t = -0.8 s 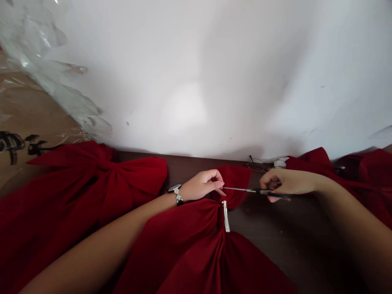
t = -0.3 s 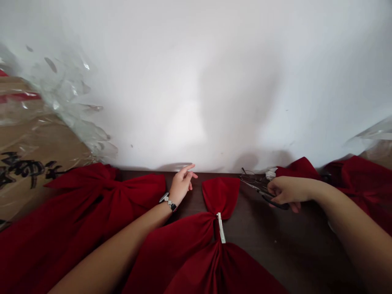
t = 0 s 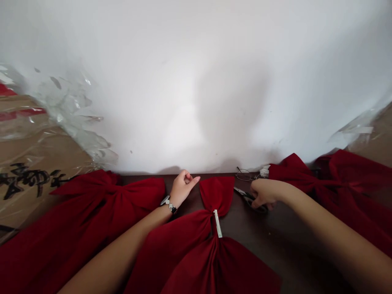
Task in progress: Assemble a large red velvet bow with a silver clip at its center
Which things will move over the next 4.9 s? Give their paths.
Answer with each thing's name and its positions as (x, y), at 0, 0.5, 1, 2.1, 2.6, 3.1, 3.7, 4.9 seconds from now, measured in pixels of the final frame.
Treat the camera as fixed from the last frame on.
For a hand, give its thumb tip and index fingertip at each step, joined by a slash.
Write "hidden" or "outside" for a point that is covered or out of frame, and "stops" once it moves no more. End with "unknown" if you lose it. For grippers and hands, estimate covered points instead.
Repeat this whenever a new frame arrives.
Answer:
large red velvet bow with silver clip: (215, 226) (215, 226) (215, 200) (246, 169) hidden hidden (328, 172) outside
left hand: (199, 178)/(192, 180) (205, 188)/(205, 180) (189, 181)/(188, 170) (187, 172)/(186, 164) (189, 173)/(191, 170) (192, 174)/(195, 174) (196, 174)/(199, 176) (204, 180)/(206, 182)
right hand: (256, 206)/(261, 206) (234, 206)/(241, 207) (220, 207)/(222, 206) (251, 172)/(246, 164) unknown

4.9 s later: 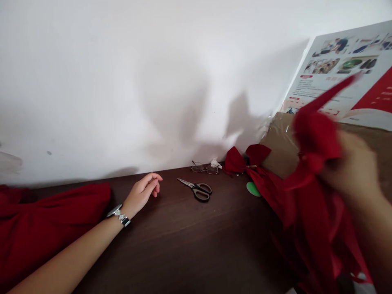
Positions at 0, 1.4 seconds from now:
large red velvet bow with silver clip: (315, 159) (255, 168)
right hand: (305, 157)/(303, 139) (230, 170)/(232, 170)

